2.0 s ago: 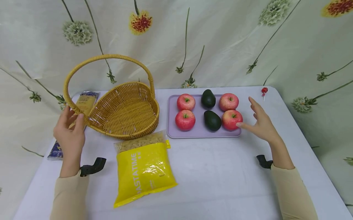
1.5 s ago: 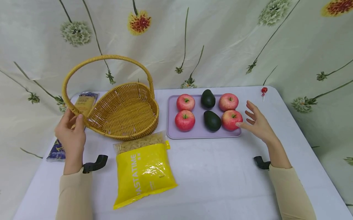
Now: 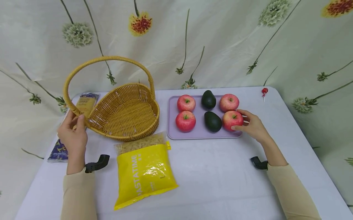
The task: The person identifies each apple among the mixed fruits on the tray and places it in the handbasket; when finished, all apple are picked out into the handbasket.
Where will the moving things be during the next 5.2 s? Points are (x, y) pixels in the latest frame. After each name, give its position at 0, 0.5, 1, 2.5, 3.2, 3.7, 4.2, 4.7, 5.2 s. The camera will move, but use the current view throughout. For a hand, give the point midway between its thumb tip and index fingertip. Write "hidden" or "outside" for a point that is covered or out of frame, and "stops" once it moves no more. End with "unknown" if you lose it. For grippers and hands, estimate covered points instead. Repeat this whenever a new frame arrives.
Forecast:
red apple: (233, 121) (233, 120) (231, 113) (128, 108) (125, 113) (121, 112) (118, 109) stops
right hand: (227, 118) (227, 117) (226, 110) (122, 106) (117, 111) (117, 109) (117, 109) (119, 109) (147, 102)

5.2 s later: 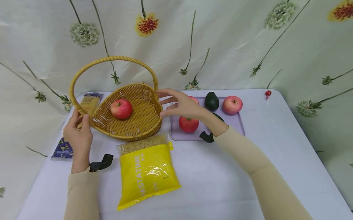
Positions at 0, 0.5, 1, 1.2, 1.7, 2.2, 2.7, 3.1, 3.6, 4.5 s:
red apple: (232, 105) (232, 105) (232, 105) (232, 105) (232, 105) (232, 105) (232, 105) (233, 104) (220, 96) (139, 113)
right hand: (151, 103) (204, 95) (233, 93) (234, 94) (232, 99) (228, 103) (227, 103) (228, 101) (215, 94) (133, 111)

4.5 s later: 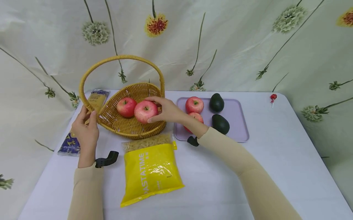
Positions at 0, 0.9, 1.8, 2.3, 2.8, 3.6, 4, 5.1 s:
red apple: (146, 112) (135, 118) (131, 122) stops
right hand: (140, 110) (128, 117) (128, 118) (128, 114) (155, 107) (193, 111) (192, 112) (188, 118)

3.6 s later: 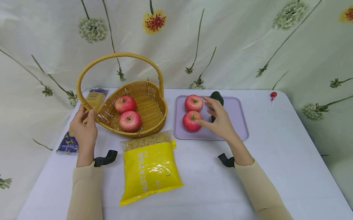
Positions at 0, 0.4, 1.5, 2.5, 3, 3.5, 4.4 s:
red apple: (192, 121) (192, 121) (192, 121) (193, 121) (192, 121) (183, 112) (142, 102)
right hand: (192, 110) (191, 111) (187, 117) (187, 120) (187, 120) (178, 111) (136, 100)

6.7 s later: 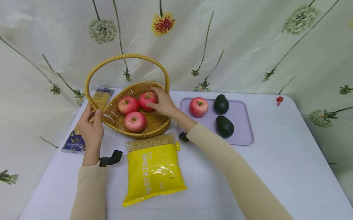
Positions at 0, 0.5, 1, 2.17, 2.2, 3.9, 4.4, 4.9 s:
right hand: (143, 95) (157, 101) (184, 94) (191, 97) (191, 97) (193, 104) stops

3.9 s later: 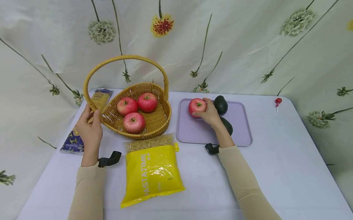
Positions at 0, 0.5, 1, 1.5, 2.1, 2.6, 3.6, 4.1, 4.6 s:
red apple: (197, 108) (198, 108) (198, 105) (197, 101) (173, 102) (155, 107) (149, 114) (149, 117) (151, 118)
right hand: (192, 105) (192, 105) (192, 103) (191, 98) (166, 100) (148, 105) (142, 110) (143, 114) (143, 114)

